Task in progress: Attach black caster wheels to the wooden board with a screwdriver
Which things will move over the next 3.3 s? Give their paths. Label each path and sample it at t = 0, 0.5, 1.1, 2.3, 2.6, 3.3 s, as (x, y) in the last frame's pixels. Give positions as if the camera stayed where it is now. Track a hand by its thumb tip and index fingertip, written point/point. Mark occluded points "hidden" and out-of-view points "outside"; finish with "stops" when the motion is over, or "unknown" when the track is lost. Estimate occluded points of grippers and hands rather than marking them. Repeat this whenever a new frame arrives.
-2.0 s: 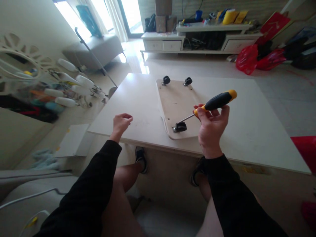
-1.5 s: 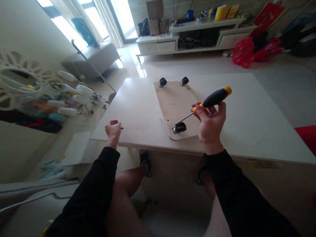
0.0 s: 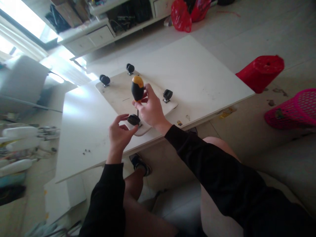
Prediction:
yellow and black screwdriver: (138, 93) (131, 100) (123, 106) (118, 106) (115, 105) (110, 103)
black caster wheel: (134, 120) (126, 122) (113, 125) (112, 126) (110, 127) (115, 127)
left hand: (137, 126)/(130, 115) (130, 128)/(120, 117) (118, 130)/(109, 122) (118, 131)/(110, 120) (117, 125)/(114, 118) (118, 120)/(119, 120)
right hand: (133, 101)/(138, 94) (126, 106)/(130, 100) (117, 112)/(119, 104) (116, 113)/(114, 101) unknown

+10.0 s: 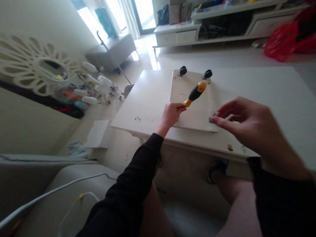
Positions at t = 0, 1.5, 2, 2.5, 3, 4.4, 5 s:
yellow and black screwdriver: (192, 98) (186, 94) (187, 93) (191, 92) (190, 92) (192, 93) (193, 92)
black caster wheel: hidden (177, 118) (177, 118) (178, 119) (175, 114) (173, 112) (172, 113)
left hand: (184, 108)/(187, 108) (181, 109)/(181, 109) (182, 109)/(181, 109) (184, 114)/(183, 109) (180, 117)/(182, 110) (177, 118)/(178, 111) (175, 119)/(177, 112)
right hand: (208, 121)/(218, 118) (183, 96)/(191, 88) (185, 97)/(193, 89) (185, 96)/(193, 90) (186, 96)/(191, 88) (190, 96)/(194, 81) (189, 94)/(196, 86)

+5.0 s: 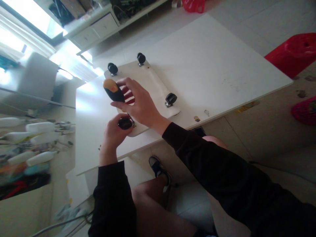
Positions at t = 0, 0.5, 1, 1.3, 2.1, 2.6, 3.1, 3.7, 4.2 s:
yellow and black screwdriver: (117, 95) (118, 94) (121, 94) (122, 92) (123, 92) (122, 92) (119, 92) stops
right hand: (113, 100)/(115, 87) (121, 97)/(116, 82) (117, 99)/(116, 82) (124, 97)/(117, 80) (123, 98)/(120, 81) (119, 99)/(119, 84) (125, 96)/(118, 76) (122, 97)/(116, 78) (123, 96)/(116, 79)

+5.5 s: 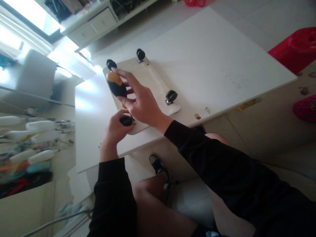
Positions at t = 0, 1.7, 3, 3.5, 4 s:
yellow and black screwdriver: (119, 90) (122, 89) (124, 87) (128, 84) (139, 79)
right hand: (124, 95)/(111, 71) (118, 98)/(113, 68) (128, 93)/(119, 65) (132, 91)/(124, 61) (139, 82)/(138, 48)

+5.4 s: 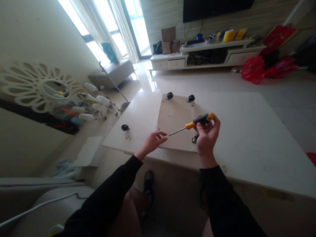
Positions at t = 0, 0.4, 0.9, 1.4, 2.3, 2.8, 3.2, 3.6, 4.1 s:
yellow and black screwdriver: (196, 123) (197, 122) (197, 121) (208, 121) (214, 126) (212, 125) (204, 122) (187, 122) (182, 125)
wooden board with casters: (178, 122) (178, 122) (178, 122) (178, 122) (170, 122) (166, 122) stops
small metal screw: (168, 136) (169, 135) (128, 137) hidden hidden hidden hidden hidden hidden
left hand: (168, 139)/(167, 136) (170, 137)/(170, 136) (129, 137)/(130, 138) (132, 133)/(132, 133) (149, 139)/(143, 135) (178, 151)/(176, 139) (184, 158)/(180, 142) (188, 161)/(186, 147) (186, 160)/(183, 151)
right hand: (197, 124)/(210, 114) (198, 122)/(210, 114) (199, 122)/(211, 114) (209, 121)/(223, 114) (214, 122)/(222, 116) (211, 122)/(221, 117) (203, 121)/(217, 117) (184, 122)/(196, 116) (179, 126)/(191, 119)

